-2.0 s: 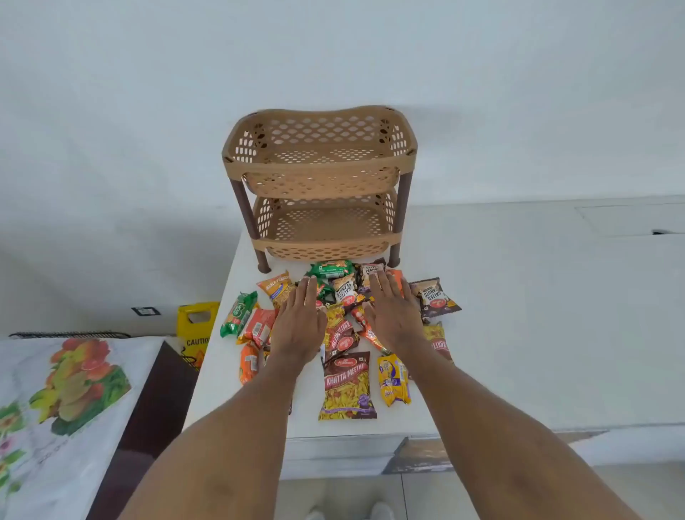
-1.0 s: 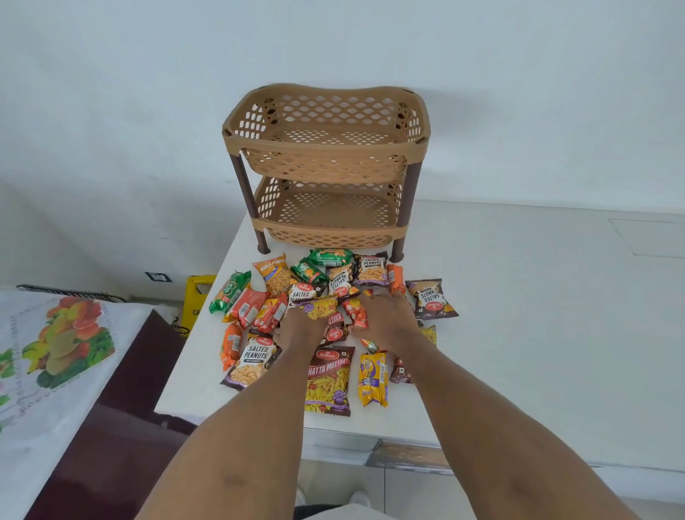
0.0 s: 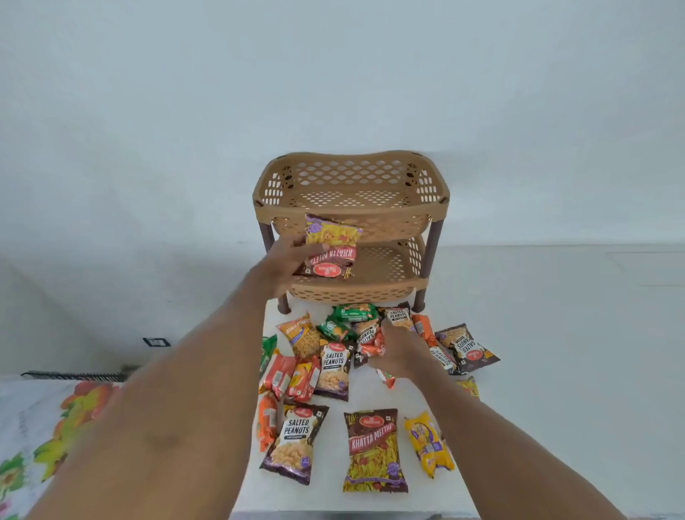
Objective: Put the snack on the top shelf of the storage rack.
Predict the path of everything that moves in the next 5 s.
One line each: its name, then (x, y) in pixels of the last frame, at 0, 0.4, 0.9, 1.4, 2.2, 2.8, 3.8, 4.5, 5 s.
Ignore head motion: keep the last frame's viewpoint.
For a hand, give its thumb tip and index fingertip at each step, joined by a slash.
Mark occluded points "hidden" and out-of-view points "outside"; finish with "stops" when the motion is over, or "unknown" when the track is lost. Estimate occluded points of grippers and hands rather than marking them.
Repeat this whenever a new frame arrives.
maroon and yellow Khatta Meetha packet: (330, 248) (293, 159) (313, 187) (314, 188) (316, 184) (306, 184) stops
orange biscuit pack: (377, 356) (353, 243) (359, 166) (352, 199) (345, 186) stops
salted peanuts packet: (334, 370) (334, 370) (334, 370) (334, 370) (334, 370) (334, 370) (334, 370) (349, 373) (318, 216)
left hand: (330, 251)/(328, 246) (302, 157)/(294, 162) (314, 189)/(311, 178) (315, 204)/(317, 182) (310, 198)/(317, 190) (318, 185)/(317, 183) (284, 346)/(278, 340) (296, 373)/(283, 348) (303, 363)/(288, 341)
right hand: (371, 360)/(383, 336) (347, 252)/(359, 232) (358, 161)/(371, 155) (357, 193)/(362, 176) (351, 202)/(348, 188) (357, 184)/(355, 175) (330, 371)/(314, 343) (348, 370)/(351, 353) (314, 212)/(303, 196)

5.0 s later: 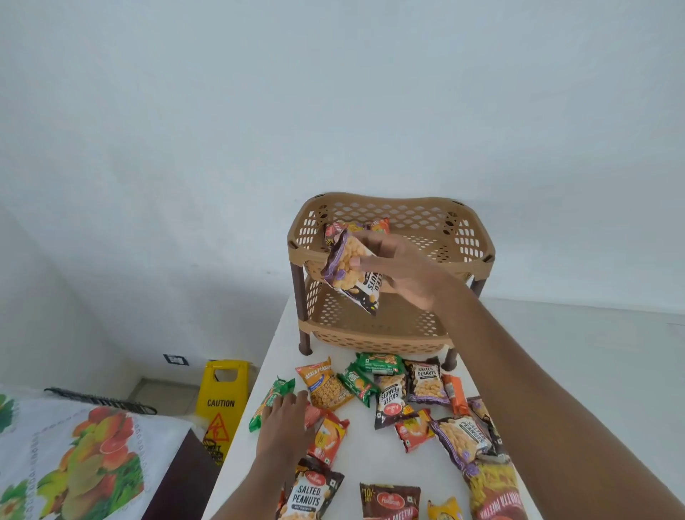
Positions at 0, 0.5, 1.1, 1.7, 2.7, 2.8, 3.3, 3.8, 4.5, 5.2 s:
salted peanuts packet: (354, 272) (346, 228) (332, 245) (340, 246) stops
red and yellow biscuit pack: (311, 414) (314, 414) (307, 291) (337, 189) (364, 244) (365, 247) (370, 249) stops
red and yellow biscuit pack: (327, 437) (327, 437) (327, 437) (327, 437) (327, 437) (327, 437) (327, 437) (327, 437) (337, 400) (399, 210)
green biscuit pack: (358, 384) (358, 384) (358, 384) (358, 384) (358, 384) (358, 384) (358, 384) (358, 384) (358, 383) (447, 227)
left hand: (319, 417)/(307, 389) (321, 412)/(311, 384) (318, 297)/(294, 265) (333, 186)/(325, 182) (348, 251)/(344, 247) (348, 252)/(344, 246) (335, 332)/(332, 302) (343, 427)/(330, 406) (345, 408)/(334, 379) (404, 222)/(392, 205)
right hand: (351, 268)/(341, 249) (340, 221)/(364, 212) (343, 255)/(342, 253) (347, 197)/(338, 202) (369, 253)/(378, 246) (376, 248)/(379, 248) (359, 316)/(362, 320) (360, 395)/(361, 373) (362, 399)/(370, 379) (440, 247)/(463, 231)

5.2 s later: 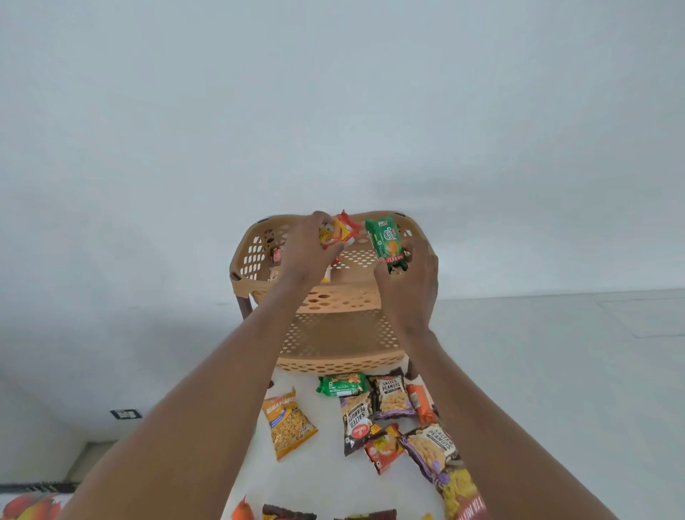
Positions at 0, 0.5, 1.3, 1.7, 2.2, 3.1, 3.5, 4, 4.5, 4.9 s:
red and yellow biscuit pack: (339, 229) (355, 274) (346, 294) stops
green biscuit pack: (386, 242) (376, 244) (342, 266) stops
salted peanuts packet: (430, 450) (430, 450) (430, 450) (430, 450) (430, 450) (430, 450) (435, 455) (426, 402) (365, 233) (339, 234)
maroon and yellow Khatta Meetha packet: (462, 494) (462, 494) (462, 494) (462, 494) (462, 494) (462, 494) outside (527, 478) (457, 243) (392, 220)
left hand: (345, 242)/(332, 226) (343, 279)/(346, 273) (334, 277)/(328, 276) (330, 249)/(329, 258) (351, 319)/(352, 299) (438, 438)/(416, 440) (446, 458)/(418, 437) (445, 412)/(426, 395) (371, 235)/(349, 246) (343, 240)/(334, 236)
right hand: (382, 262)/(401, 245) (381, 259)/(387, 242) (346, 269)/(355, 266) (355, 265)/(355, 267) (390, 304)/(389, 301) (467, 491)/(497, 482) (467, 511)/(488, 516) (496, 461)/(482, 441) (453, 234)/(453, 232) (388, 224)/(411, 218)

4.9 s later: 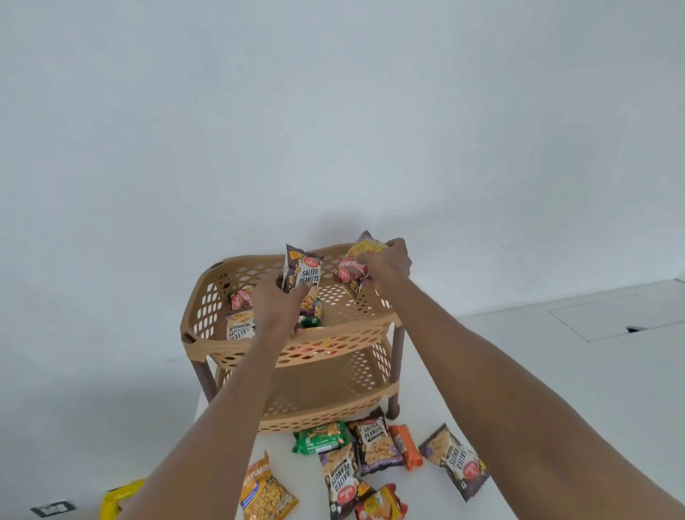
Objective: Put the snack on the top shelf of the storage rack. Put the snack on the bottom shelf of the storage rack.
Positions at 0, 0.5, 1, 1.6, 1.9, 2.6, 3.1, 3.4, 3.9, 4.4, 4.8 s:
salted peanuts packet: (304, 278) (302, 278) (310, 279) (351, 291) (355, 300) (351, 311) (335, 310) (338, 310) (344, 309) stops
maroon and yellow Khatta Meetha packet: (360, 261) (337, 280) (335, 287) stops
orange masala peanuts packet: (265, 492) (265, 492) (265, 492) (265, 492) (265, 492) (265, 492) (265, 492) (265, 492) (265, 492) (265, 492) (275, 508)
green biscuit pack: (321, 437) (321, 437) (321, 437) (321, 437) (321, 437) (321, 437) (321, 437) (321, 437) (321, 437) (321, 437) (308, 451)
left hand: (309, 284)/(298, 281) (306, 286)/(294, 281) (321, 280)/(302, 277) (309, 287)/(299, 281) (305, 297)/(299, 284) (305, 297)/(302, 288) (310, 290)/(308, 295) (318, 337)/(313, 318) (286, 463)/(284, 430) (257, 488)/(247, 471) (274, 491)/(267, 466)
right hand: (354, 261)/(376, 252) (350, 285)/(364, 266) (333, 266)/(331, 282) (346, 286)/(355, 279) (352, 295)/(366, 278) (347, 308)/(348, 296) (346, 305)/(341, 303) (343, 329)/(337, 329) (333, 442)/(329, 442) (324, 470)/(325, 432) (328, 462)/(322, 433)

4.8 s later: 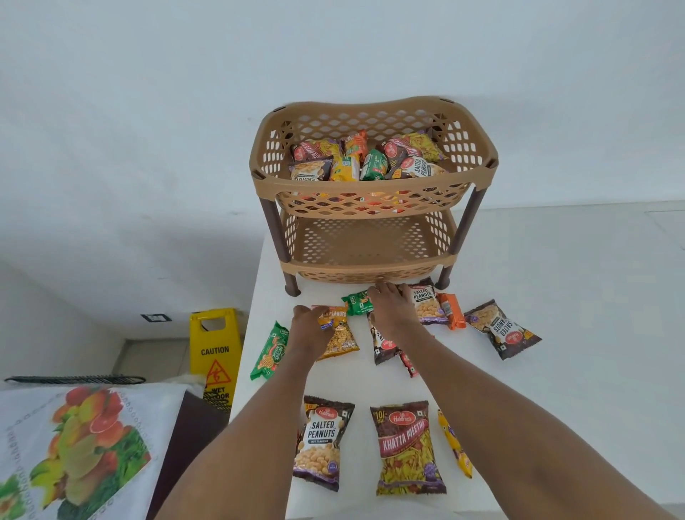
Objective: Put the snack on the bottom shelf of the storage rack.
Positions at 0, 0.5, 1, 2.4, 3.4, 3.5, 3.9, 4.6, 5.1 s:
orange masala peanuts packet: (335, 332) (340, 330) (335, 245) (328, 235) (323, 231) stops
green biscuit pack: (360, 302) (371, 310) (397, 256) (328, 260) (313, 251) stops
salted peanuts packet: (382, 341) (382, 341) (382, 341) (382, 341) (382, 341) (382, 341) (382, 341) (386, 361) (389, 324)
red and yellow biscuit pack: (408, 365) (408, 365) (408, 365) (408, 365) (408, 365) (408, 365) (408, 365) (426, 367) (430, 368)
left hand: (330, 325)/(324, 307) (345, 331)/(334, 323) (336, 243)/(338, 240) (321, 220)/(322, 222) (320, 262)/(318, 249) (326, 273)/(323, 258) (374, 326)/(366, 319) (399, 368)/(378, 344) (399, 324)/(388, 309)
right hand: (378, 312)/(375, 289) (381, 325)/(381, 301) (396, 266)/(409, 249) (343, 264)/(347, 244) (349, 256)/(346, 247) (355, 263)/(355, 261) (420, 310)/(422, 305) (413, 358)/(433, 348) (390, 325)/(394, 322)

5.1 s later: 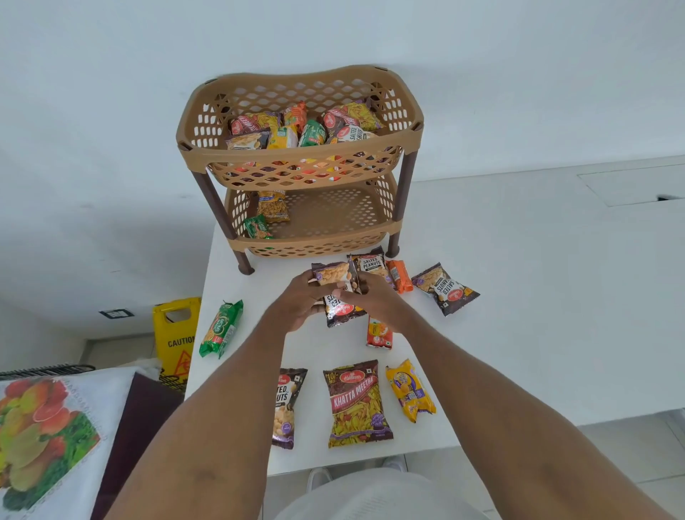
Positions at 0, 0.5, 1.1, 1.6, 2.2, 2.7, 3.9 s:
salted peanuts packet: (338, 292) (347, 286) (342, 244) (342, 205) (339, 207) (337, 213) (290, 221)
maroon and yellow Khatta Meetha packet: (358, 403) (356, 403) (322, 323) (294, 218) (320, 213) (311, 211) (307, 203)
left hand: (344, 289)/(336, 277) (364, 396)/(333, 386) (322, 307)/(319, 305) (289, 211)/(288, 198) (311, 229)/(316, 221) (293, 221)/(302, 210) (289, 230)/(284, 222)
right hand: (334, 290)/(341, 289) (345, 291)/(356, 291) (341, 240)/(337, 239) (348, 180)/(369, 184) (342, 194)/(360, 183) (339, 207)/(354, 197) (310, 227)/(312, 224)

